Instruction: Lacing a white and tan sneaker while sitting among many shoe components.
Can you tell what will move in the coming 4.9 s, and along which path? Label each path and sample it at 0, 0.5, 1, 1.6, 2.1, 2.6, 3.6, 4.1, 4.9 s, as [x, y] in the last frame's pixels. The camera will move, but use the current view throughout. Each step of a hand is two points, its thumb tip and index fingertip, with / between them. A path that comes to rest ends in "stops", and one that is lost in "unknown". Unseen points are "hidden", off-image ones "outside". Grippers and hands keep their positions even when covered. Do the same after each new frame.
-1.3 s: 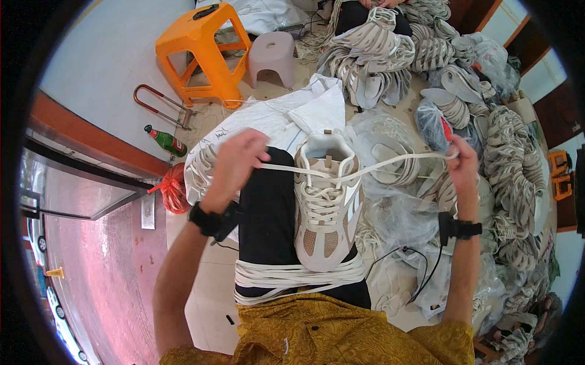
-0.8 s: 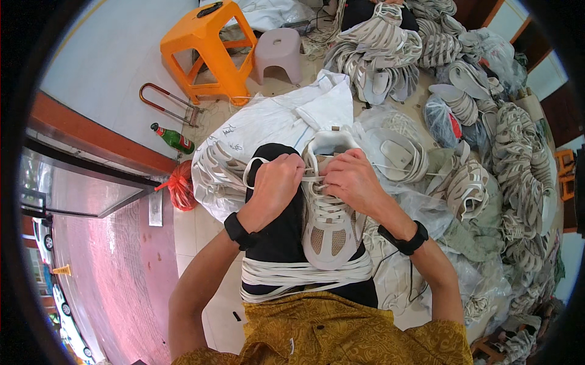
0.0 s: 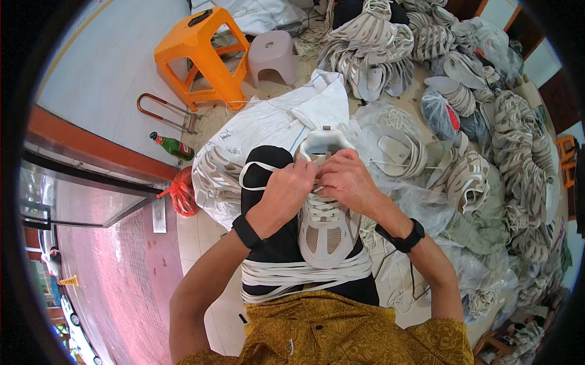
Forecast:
white and tan sneaker: [326, 204] [330, 201] [330, 202] [332, 201] [331, 204] [330, 204] [330, 192] [330, 199] [333, 192]
white flat shoelace: [316, 189] [325, 184] [322, 185] [321, 183] [322, 191] [324, 191] [319, 177] [317, 171] [317, 165]
left hand: [304, 177]/[305, 171] [305, 169]/[298, 169] [303, 173]/[299, 172] [328, 148]/[326, 147] [332, 167]/[333, 169] [331, 170]/[330, 170] [287, 87]/[284, 81] [269, 52]/[266, 48] [274, 33]/[270, 30]
right hand: [323, 193]/[325, 187] [376, 166]/[370, 164] [347, 176]/[347, 171] [349, 176]/[350, 174] [345, 176]/[351, 175] [348, 176]/[349, 173] [298, 245]/[302, 233] [342, 179]/[343, 175] [324, 220]/[321, 207]

